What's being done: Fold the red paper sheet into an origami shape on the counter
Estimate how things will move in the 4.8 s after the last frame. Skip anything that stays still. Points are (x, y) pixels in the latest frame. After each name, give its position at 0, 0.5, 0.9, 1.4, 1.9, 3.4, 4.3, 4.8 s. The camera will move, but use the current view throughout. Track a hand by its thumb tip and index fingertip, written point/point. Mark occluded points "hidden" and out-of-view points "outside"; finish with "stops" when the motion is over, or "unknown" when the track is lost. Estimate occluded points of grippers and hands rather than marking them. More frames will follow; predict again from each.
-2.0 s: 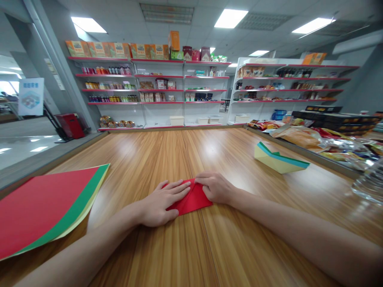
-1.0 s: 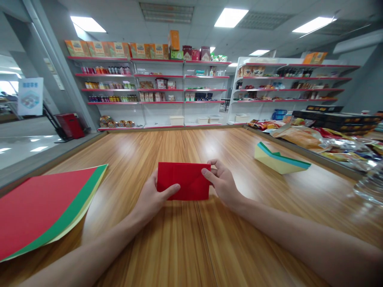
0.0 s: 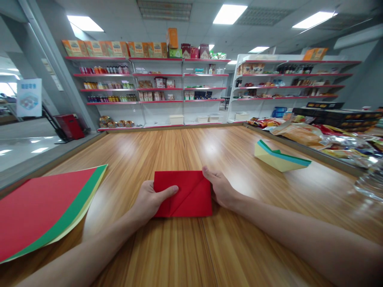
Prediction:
folded red paper: (184, 194) (183, 194) (182, 194) (183, 193) (188, 232) (186, 209) (186, 209) (186, 213)
left hand: (179, 188)/(180, 186) (179, 187)/(179, 187) (178, 188)/(178, 188) (179, 186)/(180, 184) (179, 200)/(182, 214) (165, 178)/(169, 185) (162, 176)/(163, 188) (166, 175)/(165, 188)
right hand: (201, 170)/(197, 183) (197, 173)/(194, 182) (201, 170)/(199, 182) (193, 184)/(188, 183) (196, 208)/(193, 206) (190, 207)/(185, 201) (189, 206)/(185, 203) (188, 209)/(185, 207)

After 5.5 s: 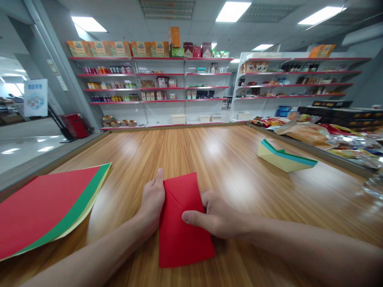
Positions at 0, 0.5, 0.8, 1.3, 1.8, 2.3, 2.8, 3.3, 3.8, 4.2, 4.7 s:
folded red paper: (183, 219) (179, 213) (176, 213) (179, 219) (185, 198) (188, 215) (194, 237) (198, 235) (200, 234) (197, 230) (197, 228)
left hand: (165, 168)/(168, 186) (158, 165)/(159, 182) (158, 161)/(161, 180) (156, 164)/(161, 188) (169, 175)/(172, 190) (175, 175)/(178, 194) (191, 192)/(189, 212) (195, 201)/(187, 218) (196, 213)/(193, 226) (195, 210)/(191, 222) (195, 209)/(188, 222)
right hand: (183, 220)/(188, 228) (184, 214)/(189, 227) (185, 218)/(178, 224) (187, 223)/(181, 228) (192, 201)/(187, 198) (192, 206)/(186, 189) (197, 202)/(197, 203) (201, 193)/(203, 200) (202, 187)/(208, 196) (203, 176)/(207, 191) (203, 187)/(198, 189)

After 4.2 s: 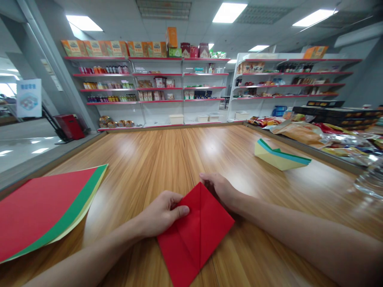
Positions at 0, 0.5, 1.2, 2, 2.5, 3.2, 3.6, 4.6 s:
folded red paper: (195, 230) (194, 228) (187, 197) (189, 194) (187, 199) (184, 202) (186, 190) (186, 195)
left hand: (192, 209)/(189, 221) (192, 208)/(186, 221) (181, 184)/(182, 193) (179, 183)/(182, 184) (175, 170)/(182, 179) (168, 163)/(169, 186) (167, 161)/(178, 170) (164, 163)/(181, 174)
right hand: (201, 175)/(205, 190) (200, 186)/(196, 189) (205, 168)/(194, 185) (192, 196)/(187, 194) (187, 207)/(181, 204) (186, 219)/(177, 214) (190, 198)/(188, 198) (189, 200)/(183, 197)

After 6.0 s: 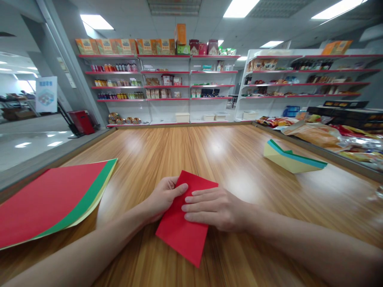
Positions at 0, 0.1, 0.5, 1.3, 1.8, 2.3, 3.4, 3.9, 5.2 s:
folded red paper: (186, 218) (185, 218) (185, 202) (180, 192) (188, 199) (191, 184) (197, 173) (198, 171) (198, 167)
left hand: (191, 187)/(193, 192) (192, 187)/(193, 193) (185, 177)/(187, 181) (179, 170)/(181, 173) (189, 195)/(193, 175) (193, 186)/(194, 180) (189, 181)/(196, 184) (194, 192)/(197, 186) (192, 185)/(194, 181)
right hand: (200, 220)/(187, 221) (199, 219)/(187, 221) (199, 218)/(182, 219) (204, 191)/(198, 173) (200, 195)/(190, 197) (198, 189)/(200, 184) (203, 173)/(199, 177) (203, 179)/(204, 187) (209, 172)/(209, 181)

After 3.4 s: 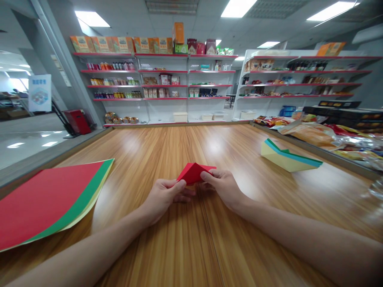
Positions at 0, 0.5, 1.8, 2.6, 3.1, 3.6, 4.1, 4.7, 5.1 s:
folded red paper: (195, 173) (196, 171) (196, 166) (197, 170) (200, 169) (199, 168) (193, 184) (191, 182) (192, 167)
left hand: (187, 181)/(194, 184) (192, 192)/(195, 186) (190, 185)/(192, 180) (188, 197)/(196, 180) (190, 192)/(190, 177) (189, 182)/(194, 188) (183, 178)/(187, 173) (186, 176)/(188, 178) (183, 176)/(179, 175)
right hand: (201, 173)/(197, 177) (201, 178)/(202, 187) (207, 171)/(207, 181) (208, 173)/(212, 181) (209, 170)/(212, 179) (209, 167)/(211, 180) (205, 180)/(208, 191) (199, 186)/(202, 196) (205, 168)/(200, 179)

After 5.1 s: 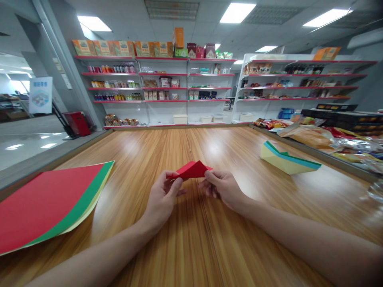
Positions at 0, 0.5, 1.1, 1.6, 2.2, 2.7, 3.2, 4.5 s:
folded red paper: (193, 170) (188, 175) (189, 179) (194, 206) (192, 214) stops
left hand: (183, 178)/(179, 177) (189, 187)/(181, 166) (179, 176)/(183, 176) (180, 179)/(198, 186) (195, 199)/(196, 201) (193, 194)/(192, 204) (193, 194)/(192, 203) (190, 197)/(197, 190)
right hand: (205, 171)/(200, 181) (196, 194)/(189, 194) (192, 208)/(190, 208) (192, 202)/(187, 183) (207, 171)/(209, 191) (207, 178)/(205, 188) (207, 178)/(204, 186) (203, 183)/(201, 190)

